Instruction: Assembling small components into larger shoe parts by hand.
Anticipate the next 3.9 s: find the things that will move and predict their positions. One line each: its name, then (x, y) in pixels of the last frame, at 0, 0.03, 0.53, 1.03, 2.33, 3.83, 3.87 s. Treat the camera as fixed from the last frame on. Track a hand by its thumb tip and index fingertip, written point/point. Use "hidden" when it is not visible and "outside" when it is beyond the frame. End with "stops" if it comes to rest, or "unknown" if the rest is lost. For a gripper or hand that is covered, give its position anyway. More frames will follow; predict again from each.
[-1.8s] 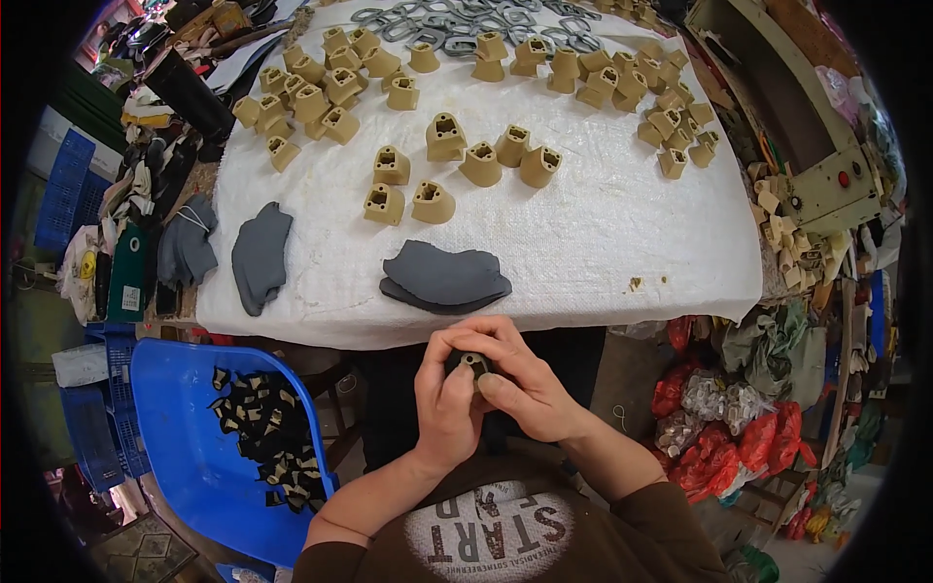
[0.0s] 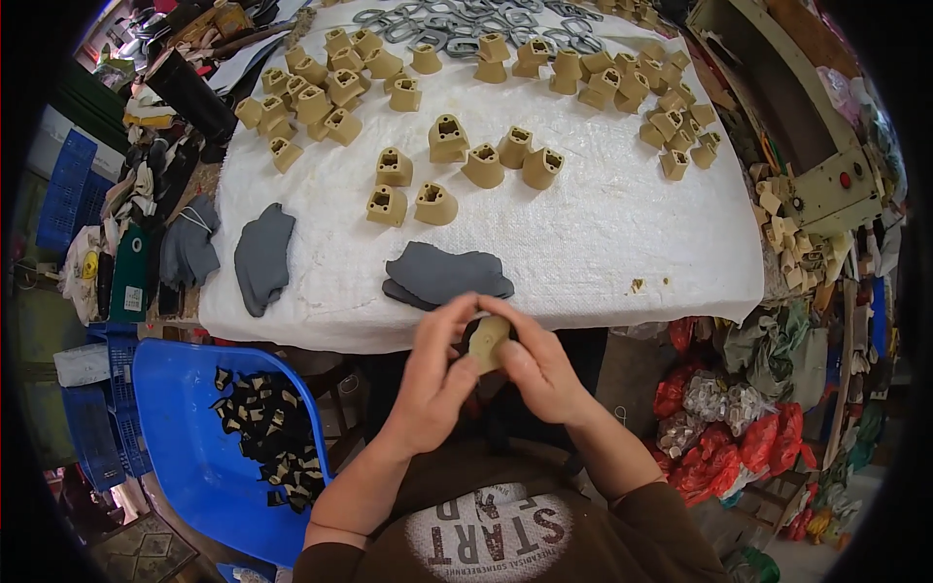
tan shoe heel wrapped in black fabric: (485, 344) (482, 347) (497, 389) (486, 363) (473, 390) hidden hidden
left hand: (466, 359)/(443, 296) (469, 360)/(453, 300) (485, 391)/(496, 335) (476, 363)/(487, 325) (462, 364)/(455, 365) (244, 405)/(221, 389) (253, 388)/(232, 371)
right hand: (509, 335)/(492, 289) (503, 343)/(487, 294) (498, 343)/(477, 349) (514, 353)/(469, 335) (473, 362)/(480, 368) (456, 289)/(457, 272) (458, 287)/(461, 273)

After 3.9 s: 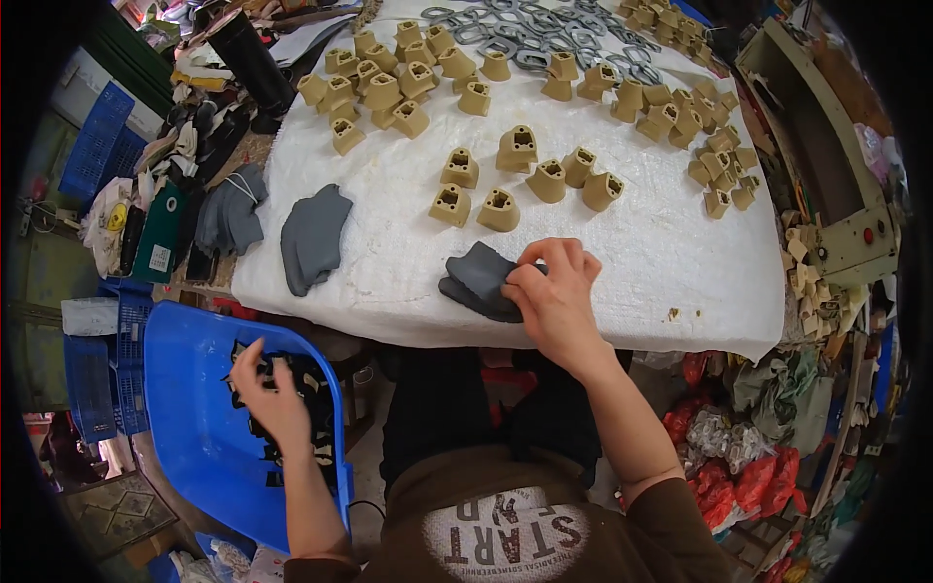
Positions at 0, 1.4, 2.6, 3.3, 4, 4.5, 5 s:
tan plastic shoe heel: (601, 191) (601, 191) (606, 239) (541, 377) (545, 371) (537, 360) (551, 362)
grey and black fabric heel cover: (491, 274) (518, 288) (451, 282) (491, 331) (491, 348) (509, 351) (532, 361)
left hand: (275, 371)/(256, 350) (528, 332)/(517, 284) (418, 287)/(451, 256) (482, 348)/(516, 304) (496, 370)/(526, 315) (489, 365)/(512, 324) (510, 357)/(526, 322)
right hand: (507, 294)/(512, 281) (555, 307)/(561, 297) (600, 260)/(607, 220) (527, 408)/(557, 352) (524, 395)/(561, 340) (533, 380)/(554, 340) (538, 384)/(557, 338)

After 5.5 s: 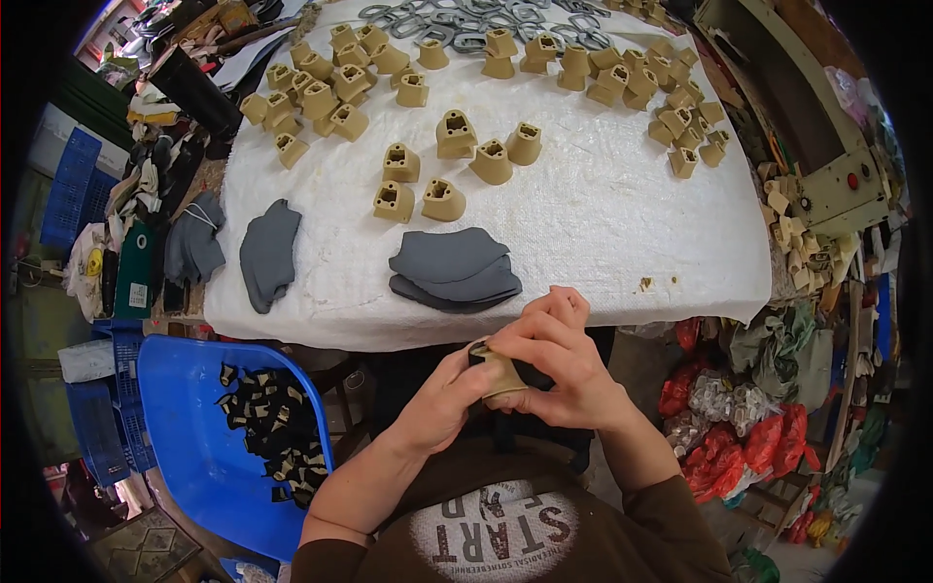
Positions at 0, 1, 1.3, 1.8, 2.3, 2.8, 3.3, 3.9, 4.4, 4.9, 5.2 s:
tan plastic shoe heel: (499, 376) (491, 376) (462, 352) (469, 357) (464, 349) (489, 364) (480, 361) (486, 368) (493, 372) (489, 371) (503, 391)
grey and black fabric heel cover: (507, 370) (499, 360) (481, 337) (475, 355) (475, 342) (503, 353) (486, 361) (493, 363) (487, 363) (487, 361) (494, 387)
left hand: (491, 368)/(518, 363) (485, 382)/(493, 343) (464, 364)/(470, 329) (483, 370)/(470, 340) (449, 350)/(459, 300) (483, 361)/(499, 316) (451, 330)/(507, 320) (470, 343)/(512, 361) (472, 366)/(496, 326) (481, 371)/(494, 333) (512, 415)/(514, 335)
right hand: (493, 406)/(493, 352) (494, 401)/(486, 353) (517, 372)/(521, 317) (497, 360)/(495, 350) (510, 365)/(498, 326) (497, 365)/(484, 316) (507, 376)/(494, 350) (492, 390)/(497, 367) (483, 394)/(475, 336) (494, 367)/(464, 344) (489, 339)/(486, 371)

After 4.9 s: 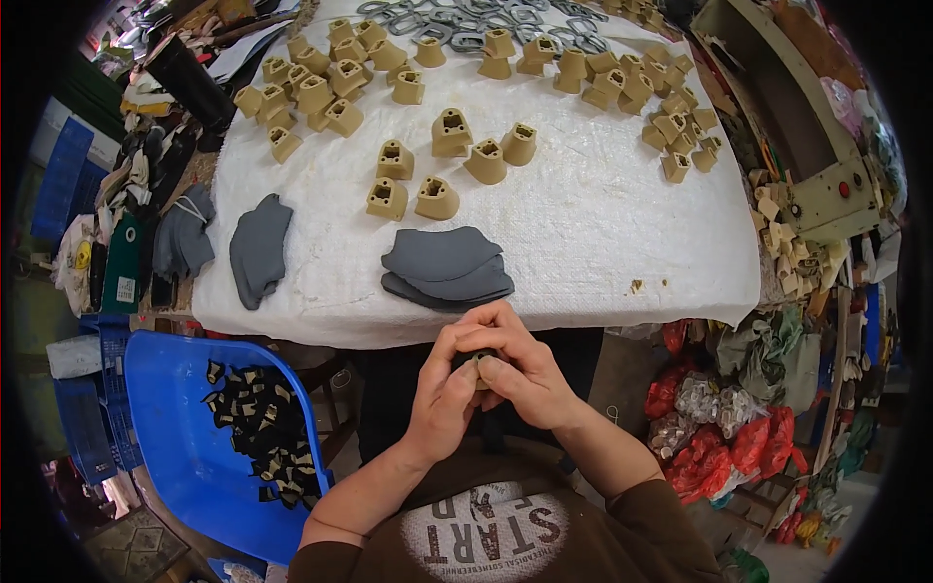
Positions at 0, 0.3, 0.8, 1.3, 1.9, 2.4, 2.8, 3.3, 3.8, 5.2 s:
tan plastic shoe heel: (480, 370) (494, 390) (467, 366) (447, 340) (463, 350) (486, 390) (467, 363) (444, 339) (472, 375) (285, 375)
grey and black fabric heel cover: (478, 360) (485, 387) (466, 355) (446, 337) (459, 338) (465, 341) (470, 343) (443, 317) (467, 382) (283, 379)
left hand: (473, 371)/(484, 332) (505, 414)/(505, 335) (445, 351)/(481, 317) (467, 354)/(428, 288) (460, 359)/(457, 302) (483, 382)/(495, 341) (450, 346)/(468, 313) (399, 321)/(460, 308) (460, 357)/(449, 360) (300, 388)/(275, 358)
right hand: (485, 367)/(454, 343) (480, 338)/(477, 371) (492, 354)/(451, 334) (468, 373)/(473, 308) (488, 345)/(471, 308) (483, 365)/(467, 370) (498, 346)/(455, 321) (478, 371)/(470, 330) (480, 352)/(485, 356) (478, 298)/(476, 267)

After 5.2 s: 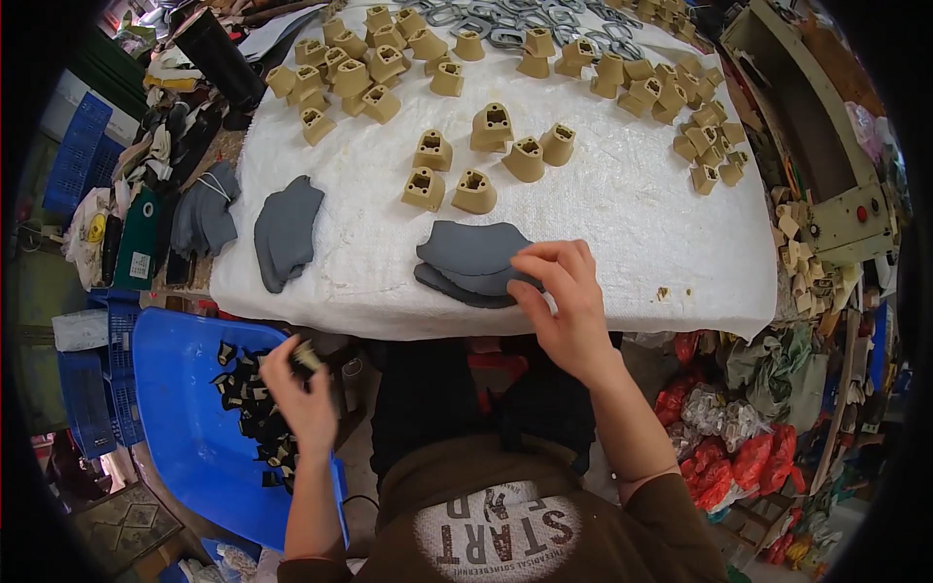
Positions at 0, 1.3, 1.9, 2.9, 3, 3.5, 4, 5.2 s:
tan plastic shoe heel: (557, 144) (557, 144) (569, 152) (548, 357) (530, 363) (522, 362) (540, 360) (532, 349)
grey and black fabric heel cover: (472, 248) (480, 263) (475, 282) (465, 319) (469, 324) (466, 336) (472, 331) (491, 338)
left hand: (319, 375)/(295, 343) (490, 284)/(503, 268) (455, 279)/(490, 267) (452, 324)/(487, 291) (464, 333)/(499, 298) (472, 347)/(507, 306) (472, 340)/(513, 309) (466, 344)/(495, 304)
right hand: (515, 295)/(516, 264) (543, 275)/(547, 252) (574, 163)/(569, 133) (524, 395)/(561, 318) (513, 395)/(547, 324) (513, 396)/(539, 333) (530, 398)/(556, 323) (516, 375)/(549, 328)

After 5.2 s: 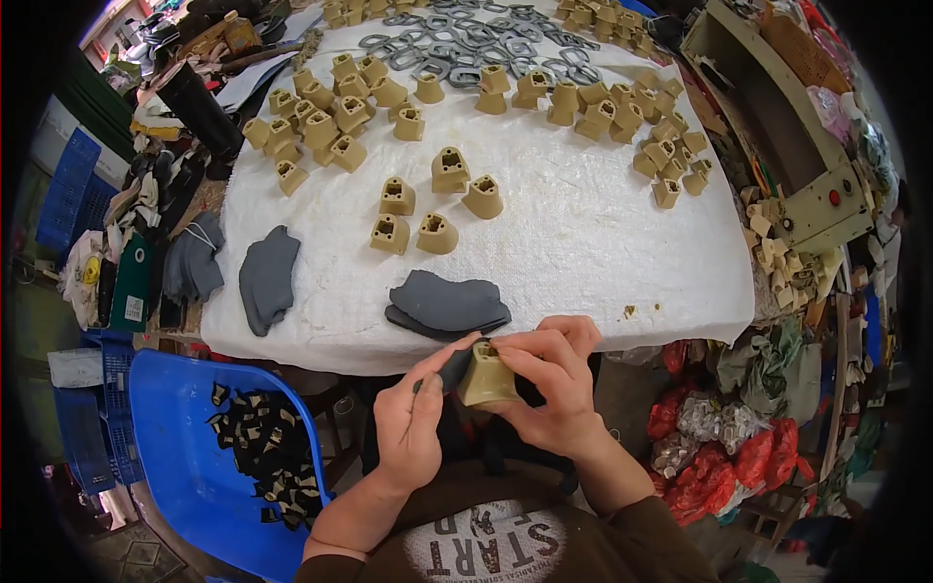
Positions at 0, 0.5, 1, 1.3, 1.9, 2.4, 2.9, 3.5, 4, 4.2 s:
tan plastic shoe heel: (487, 376) (496, 367) (497, 398) (488, 396) (490, 393) (524, 401) (491, 369) (474, 380) (469, 391) (485, 402)
grey and black fabric heel cover: (452, 369) (476, 358) (494, 395) (490, 395) (453, 384) (475, 394) (504, 356) (478, 388) (484, 385) (500, 392)
left hand: (430, 376)/(456, 337) (477, 390)/(471, 337) (476, 394)/(503, 377) (483, 402)/(498, 379) (449, 407)/(438, 398) (417, 406)/(411, 360) (490, 381)/(486, 329) (497, 389)/(474, 361) (473, 389)/(480, 340) (482, 400)/(495, 343)
right hand: (481, 402)/(503, 356) (492, 390)/(495, 362) (487, 425)/(488, 378) (480, 433)/(480, 377) (457, 426)/(470, 376) (477, 431)/(491, 390) (531, 403)/(543, 338) (498, 381)/(497, 376) (520, 396)/(508, 344) (505, 415)/(482, 348)

